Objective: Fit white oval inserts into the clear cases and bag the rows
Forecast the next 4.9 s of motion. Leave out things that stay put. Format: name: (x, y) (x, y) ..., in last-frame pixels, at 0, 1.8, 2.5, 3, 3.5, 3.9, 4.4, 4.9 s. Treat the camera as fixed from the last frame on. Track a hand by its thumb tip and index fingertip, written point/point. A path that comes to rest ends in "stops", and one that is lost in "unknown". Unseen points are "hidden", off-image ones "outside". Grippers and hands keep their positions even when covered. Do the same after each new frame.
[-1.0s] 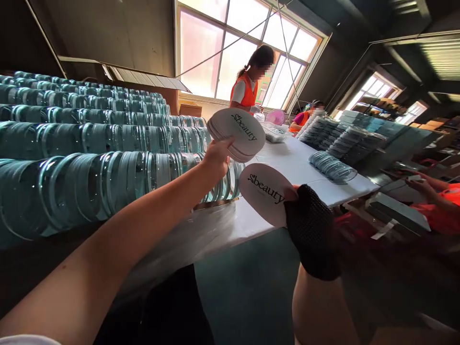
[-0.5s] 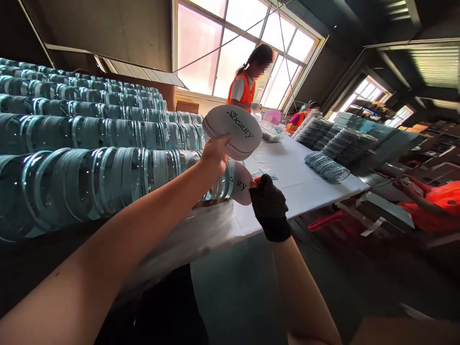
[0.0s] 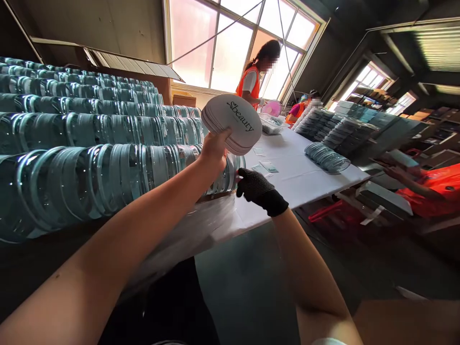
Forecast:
stack of white oval inserts: (232, 124) (202, 118) (201, 117) (192, 103) (157, 113) (163, 104) (169, 110) (165, 107)
white oval insert: hidden hidden hidden (201, 101) (226, 108) (227, 196) (202, 179) hidden
left hand: (231, 127)/(227, 117) (204, 121)/(199, 112) (201, 121)/(197, 112) (197, 122)/(196, 117) (175, 122)/(172, 116) (158, 106)/(152, 94) (164, 113)/(161, 100) (164, 111)/(157, 98)
right hand: (235, 182)/(231, 181) (231, 174)/(235, 172) (218, 183)/(211, 180) (212, 132)/(222, 105) (244, 137)/(248, 131) (239, 201)/(244, 186) (209, 174)/(213, 174) (189, 184)/(187, 183)

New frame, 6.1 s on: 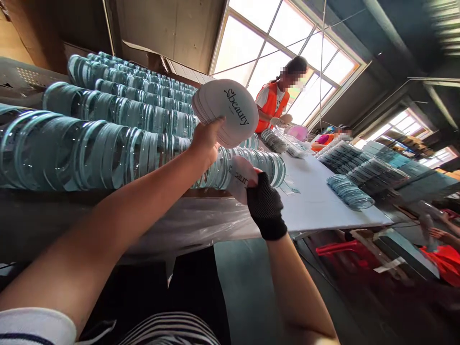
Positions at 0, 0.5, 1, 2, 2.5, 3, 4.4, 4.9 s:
stack of white oval inserts: (226, 112) (223, 113) (225, 113) (207, 107) (205, 109) hidden hidden (179, 94)
white oval insert: hidden hidden hidden (235, 188) (220, 166) (215, 164) hidden hidden
white oval insert: hidden hidden hidden hidden hidden hidden (208, 189) (192, 169)
left hand: (225, 117)/(217, 103) (224, 116)/(216, 104) (225, 116)/(218, 106) (204, 107)/(200, 96) (204, 111)/(199, 99) unknown
right hand: (254, 182)/(254, 171) (241, 170)/(238, 172) (247, 160)/(243, 160) (250, 193)/(252, 175) (231, 159)/(230, 160) (218, 164)/(216, 169) (218, 195)/(218, 177) (201, 160)/(202, 164)

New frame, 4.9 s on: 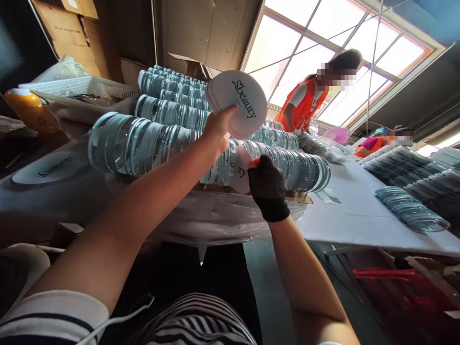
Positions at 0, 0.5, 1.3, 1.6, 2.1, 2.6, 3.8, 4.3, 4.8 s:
stack of white oval inserts: (236, 103) (236, 103) (230, 102) (235, 102) (14, 39) hidden hidden hidden (202, 96)
white oval insert: (241, 170) (238, 161) hidden hidden hidden hidden hidden hidden hidden
left hand: (237, 104)/(232, 96) (235, 103)/(231, 93) (227, 102)/(221, 97) (237, 103)/(225, 92) (60, 53)/(45, 30) unknown
right hand: (251, 162)/(249, 165) (247, 159)/(243, 161) (232, 156)/(232, 159) (240, 153)/(242, 163) (238, 189)/(242, 164) (246, 164)/(252, 141) (245, 176)/(244, 159) unknown

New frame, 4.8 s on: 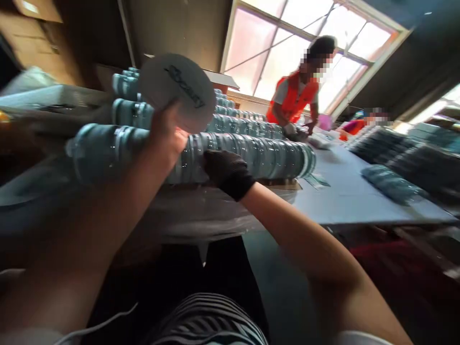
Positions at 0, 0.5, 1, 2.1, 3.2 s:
stack of white oval inserts: (178, 93) (186, 87) (157, 87) (147, 86) (140, 66)
white oval insert: hidden hidden (187, 86) (174, 159) hidden
left hand: (177, 95)/(167, 78) (187, 91)/(180, 80) (181, 94)/(173, 79) (144, 85)/(139, 76) (138, 74)/(127, 55)
right hand: (203, 163)/(199, 166) (218, 109)/(219, 88) (207, 113)/(206, 91) (182, 155)/(184, 158) (187, 107)/(190, 94)

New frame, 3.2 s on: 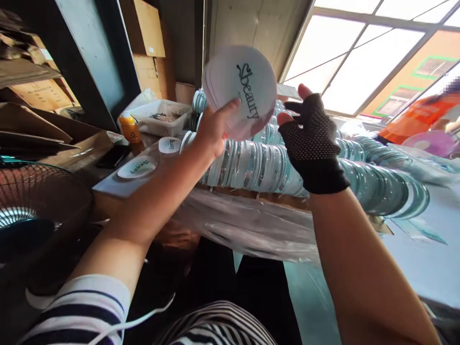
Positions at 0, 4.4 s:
stack of white oval inserts: (239, 92) (131, 98)
left hand: (236, 99)/(231, 84) (134, 101)/(128, 93)
right hand: (271, 126)/(274, 113) (214, 153)/(216, 129)

